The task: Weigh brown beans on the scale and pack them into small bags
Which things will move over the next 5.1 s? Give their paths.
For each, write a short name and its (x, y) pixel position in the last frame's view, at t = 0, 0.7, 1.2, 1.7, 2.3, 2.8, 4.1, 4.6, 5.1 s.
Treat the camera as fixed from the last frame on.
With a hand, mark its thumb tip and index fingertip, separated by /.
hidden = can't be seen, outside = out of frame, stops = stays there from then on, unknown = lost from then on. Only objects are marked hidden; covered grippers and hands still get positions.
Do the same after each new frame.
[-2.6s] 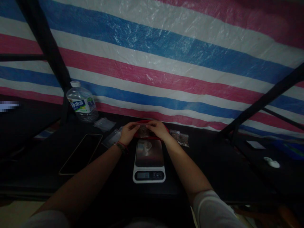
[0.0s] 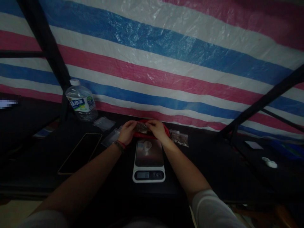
small clear bag of brown beans: (142, 128) (192, 135) (193, 141) stops
empty small clear zip bag: hidden hidden (121, 135) (128, 130) (138, 123) (142, 130) (128, 147) (128, 147) hidden
small clear measuring cup: (147, 147) (147, 147) (147, 147) (147, 147) (147, 147) (147, 147) (147, 147) (147, 147) (146, 140)
left hand: (137, 123)/(137, 123) (136, 121)/(136, 121) (122, 127)/(118, 127) unknown
right hand: (146, 124)/(145, 125) (195, 135)/(197, 132) (194, 144)/(196, 141) (171, 133)/(168, 132) (144, 124)/(139, 126) (142, 134)/(142, 134) (164, 125)/(163, 125) (166, 125)/(164, 123) (150, 130)/(146, 131)

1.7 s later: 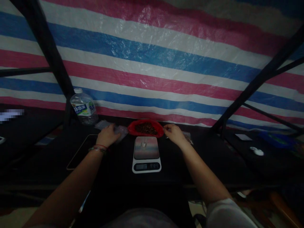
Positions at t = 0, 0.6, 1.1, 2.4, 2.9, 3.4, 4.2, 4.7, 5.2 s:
empty small clear zip bag: (126, 130) (134, 123) (138, 129) (127, 144) (127, 144) hidden hidden hidden hidden
small clear measuring cup: (144, 144) (144, 144) (144, 144) (144, 144) (144, 144) (142, 138) (140, 130) stops
right hand: (164, 129)/(162, 129) (140, 123)/(136, 125) (139, 133)/(139, 132) (159, 124)/(158, 124) (161, 124)/(159, 123) (146, 129)/(143, 130) (146, 130)/(143, 131) (142, 126)/(140, 124) (145, 123)/(140, 122)

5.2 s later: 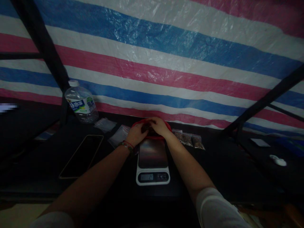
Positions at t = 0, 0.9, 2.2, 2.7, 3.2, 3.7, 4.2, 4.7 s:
right hand: (152, 123)/(146, 122) (148, 126)/(145, 124) (150, 124)/(146, 123) (152, 127)/(148, 127) (151, 128)/(148, 128) (147, 126)/(142, 124) (150, 125)/(147, 125) (147, 125)/(144, 124)

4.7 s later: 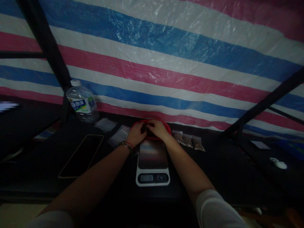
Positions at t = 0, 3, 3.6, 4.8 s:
small clear measuring cup: (144, 129) (153, 150) stops
right hand: (148, 126)/(145, 125) (163, 138)/(159, 133) stops

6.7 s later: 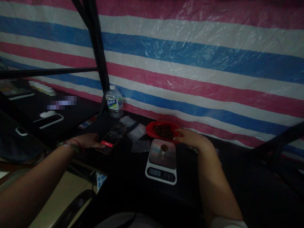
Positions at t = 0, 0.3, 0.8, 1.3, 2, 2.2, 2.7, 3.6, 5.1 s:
empty small clear zip bag: (141, 146) (141, 146) (141, 146) (141, 146) (141, 146) (141, 146) (141, 146) (146, 137) (164, 124)
black smartphone: (111, 138) (111, 138) (111, 138) (111, 141) (114, 136) (114, 135) (116, 132) (113, 133) (113, 133)
right hand: (174, 139)/(172, 135) (174, 138)/(173, 136) (173, 139)/(171, 137) (173, 139)/(172, 136) (174, 139)/(172, 135) (174, 138)/(173, 135) (174, 139)/(172, 136) (171, 129)/(167, 129) (171, 129)/(166, 129)

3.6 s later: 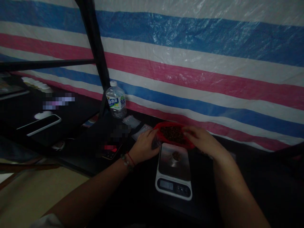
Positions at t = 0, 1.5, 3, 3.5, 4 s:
empty small clear zip bag: (156, 143) (181, 130) (179, 127) stops
black smartphone: (114, 143) (114, 143) (121, 135) (119, 132) (118, 132)
left hand: (159, 147)/(161, 131) (103, 178)/(108, 161) (118, 146)/(113, 128) (117, 143)/(114, 126) (117, 142)/(113, 126)

